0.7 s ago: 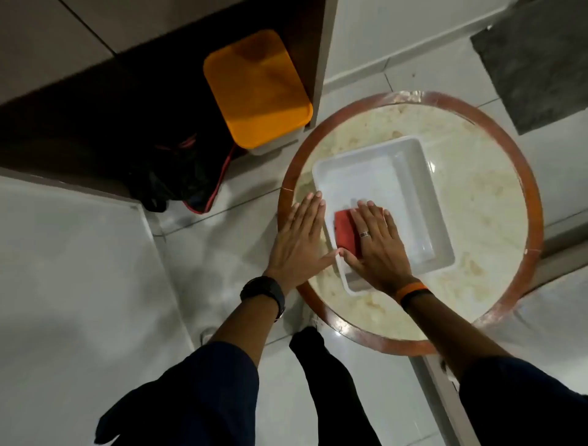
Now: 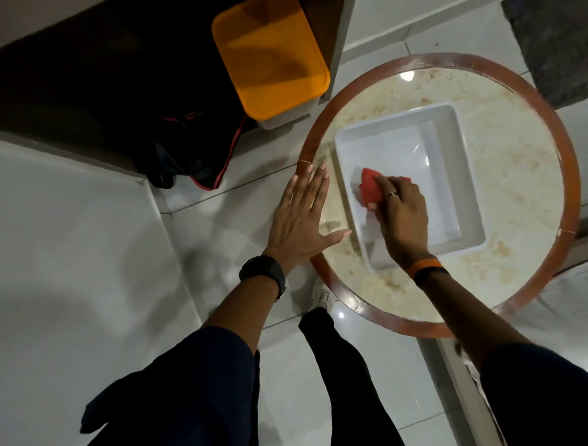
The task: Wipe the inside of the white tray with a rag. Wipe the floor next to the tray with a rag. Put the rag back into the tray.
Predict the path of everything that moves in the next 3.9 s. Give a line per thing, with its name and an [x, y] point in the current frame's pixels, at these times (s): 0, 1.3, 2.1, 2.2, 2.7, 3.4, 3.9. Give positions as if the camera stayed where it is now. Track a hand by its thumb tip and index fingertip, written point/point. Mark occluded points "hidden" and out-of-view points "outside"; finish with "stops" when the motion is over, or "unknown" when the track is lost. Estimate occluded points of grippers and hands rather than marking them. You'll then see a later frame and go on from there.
red rag: [374, 188] [173, 243] [168, 228] [173, 242] [183, 269] [194, 300] [223, 262]
left hand: [343, 228]/[316, 173] [171, 262]/[159, 233] [170, 266]/[158, 236] [171, 271]/[161, 240] [171, 283]/[163, 252] [174, 295]/[167, 263] [208, 280]/[189, 241]
right hand: [376, 200]/[386, 173] [168, 242]/[174, 237] [165, 231]/[171, 222] [173, 246]/[179, 241] [182, 265]/[182, 264] [196, 303]/[200, 294] [227, 271]/[225, 254]

